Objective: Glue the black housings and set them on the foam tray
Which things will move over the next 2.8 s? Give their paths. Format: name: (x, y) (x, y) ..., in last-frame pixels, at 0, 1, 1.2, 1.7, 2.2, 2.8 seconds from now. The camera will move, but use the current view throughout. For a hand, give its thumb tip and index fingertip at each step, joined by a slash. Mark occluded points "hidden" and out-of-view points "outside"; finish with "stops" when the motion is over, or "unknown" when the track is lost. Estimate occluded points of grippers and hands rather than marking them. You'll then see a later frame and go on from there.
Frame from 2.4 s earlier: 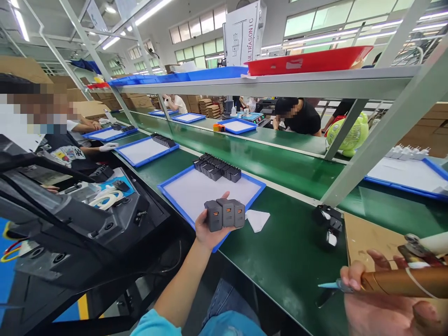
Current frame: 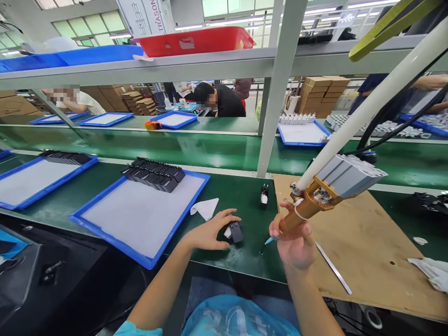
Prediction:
gold glue dispenser gun: (309, 204) (292, 199) (285, 192) (282, 194) (273, 193) (277, 192)
left hand: (231, 249)/(244, 223) (236, 238)/(233, 221) (240, 237)/(237, 225) (240, 241)/(237, 227) (242, 238)/(238, 224) (226, 244)/(237, 227)
right hand: (306, 223)/(293, 209) (284, 216)/(274, 201) (269, 208)/(267, 196) (266, 208)/(265, 196) (260, 210)/(255, 196) (276, 212)/(262, 195)

